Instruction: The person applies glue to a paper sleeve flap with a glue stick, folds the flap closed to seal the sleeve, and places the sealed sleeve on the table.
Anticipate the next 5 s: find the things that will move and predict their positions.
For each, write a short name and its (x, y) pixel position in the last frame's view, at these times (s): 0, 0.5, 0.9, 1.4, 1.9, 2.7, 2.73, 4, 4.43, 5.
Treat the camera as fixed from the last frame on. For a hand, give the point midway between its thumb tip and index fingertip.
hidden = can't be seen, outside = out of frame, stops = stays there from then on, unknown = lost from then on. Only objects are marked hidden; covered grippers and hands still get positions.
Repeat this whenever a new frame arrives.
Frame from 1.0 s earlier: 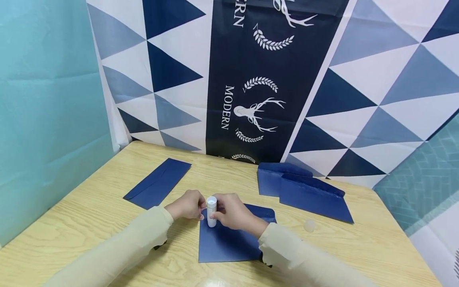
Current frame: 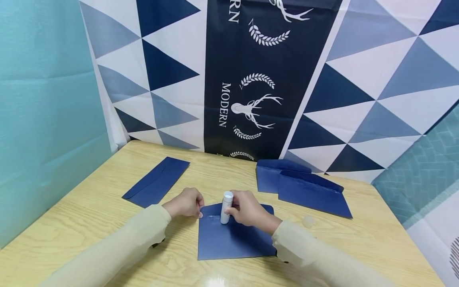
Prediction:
white glue stick: (227, 207) (246, 207) (261, 208) (274, 207) (283, 195) (266, 201) (265, 204) (256, 214) (244, 212) (243, 213)
left hand: (208, 214) (208, 215) (209, 216) (212, 211) (211, 208) (219, 213) (219, 213) (241, 222) (239, 216) (225, 214)
right hand: (232, 208) (252, 207) (268, 205) (281, 207) (290, 192) (273, 194) (271, 197) (257, 209) (247, 210) (247, 209)

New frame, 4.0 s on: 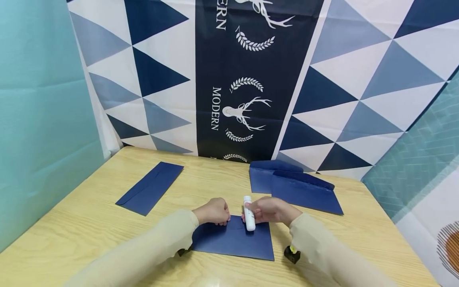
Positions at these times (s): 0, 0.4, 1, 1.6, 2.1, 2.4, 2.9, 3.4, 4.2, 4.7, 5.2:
white glue stick: (249, 214) (237, 212) (237, 214) (253, 215) (252, 216) (259, 214) (261, 217) (258, 217) (241, 215) (244, 213) (261, 205)
left hand: (234, 222) (232, 216) (218, 215) (220, 215) (235, 219) (234, 220) (229, 215) (217, 215) (229, 218) (235, 222) (227, 218)
right hand: (250, 208) (241, 210) (240, 209) (253, 211) (254, 211) (258, 211) (260, 214) (256, 213) (242, 212) (245, 206) (262, 200)

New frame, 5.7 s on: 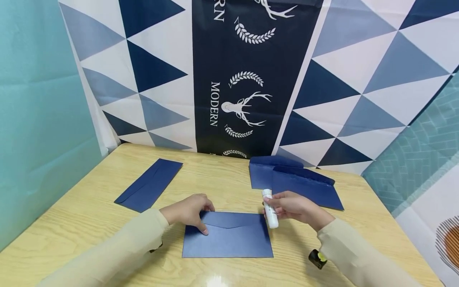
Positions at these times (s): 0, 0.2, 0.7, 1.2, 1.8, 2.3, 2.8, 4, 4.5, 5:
white glue stick: (270, 209) (274, 210) (276, 209) (273, 210) (274, 211) (280, 211) (282, 217) (295, 224) (303, 211) (295, 204)
blue paper envelope: (227, 234) (223, 240) (200, 213) (146, 182) (141, 187) stops
blue paper envelope: (306, 187) (306, 187) (306, 187) (306, 187) (306, 187) (306, 187) (306, 187) (306, 185) (285, 182) (251, 205)
left hand: (218, 224) (212, 228) (189, 205) (137, 184) (131, 194) (166, 174) (257, 170) (283, 167) (260, 162) (225, 182)
right hand: (271, 202) (275, 203) (277, 202) (275, 203) (276, 203) (282, 203) (283, 209) (295, 217) (307, 203) (300, 194)

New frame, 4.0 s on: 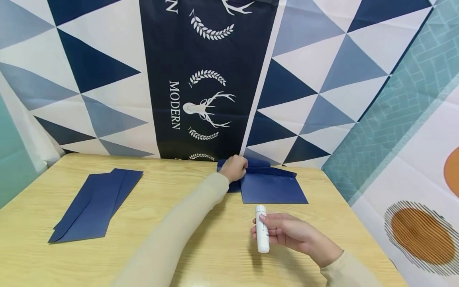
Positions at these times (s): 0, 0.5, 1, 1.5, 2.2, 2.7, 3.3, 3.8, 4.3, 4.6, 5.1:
white glue stick: (263, 229) (270, 215) (262, 208) (228, 213) (193, 210) (166, 216) (166, 215) (178, 215) (196, 214) (208, 214) (227, 213)
blue paper envelope: (273, 187) (250, 186) (212, 216) (182, 250) (189, 248) (183, 250) (184, 249) stops
left hand: (252, 168) (227, 166) (188, 189) (164, 216) (164, 226) stops
right hand: (262, 221) (273, 206) (267, 197) (233, 201) (198, 204) (170, 214) (171, 213) (183, 214) (201, 212) (214, 212) (232, 211)

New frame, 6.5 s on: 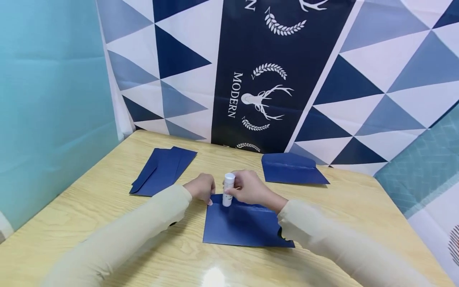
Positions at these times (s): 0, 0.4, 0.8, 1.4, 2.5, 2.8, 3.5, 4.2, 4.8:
white glue stick: (228, 190) (218, 194) (222, 195) (243, 197) (279, 200) (282, 200) (243, 191) (220, 194) (235, 195)
right hand: (234, 188) (223, 193) (227, 193) (249, 196) (286, 200) (288, 200) (249, 191) (224, 193) (240, 195)

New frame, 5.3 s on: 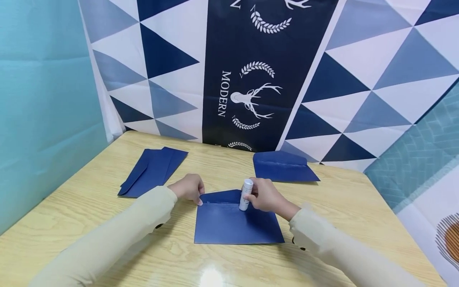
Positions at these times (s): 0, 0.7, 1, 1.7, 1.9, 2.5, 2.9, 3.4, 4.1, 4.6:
white glue stick: (246, 195) (269, 196) (272, 195) (281, 188) (280, 184) (271, 180) (267, 181) (263, 191) (257, 204) (257, 203)
left hand: (209, 201) (209, 202) (209, 202) (207, 200) (211, 197) (215, 195) (228, 191) (224, 203) (245, 202) (244, 208)
right hand: (252, 194) (276, 195) (278, 196) (287, 187) (286, 180) (277, 173) (274, 173) (268, 185) (262, 199) (261, 198)

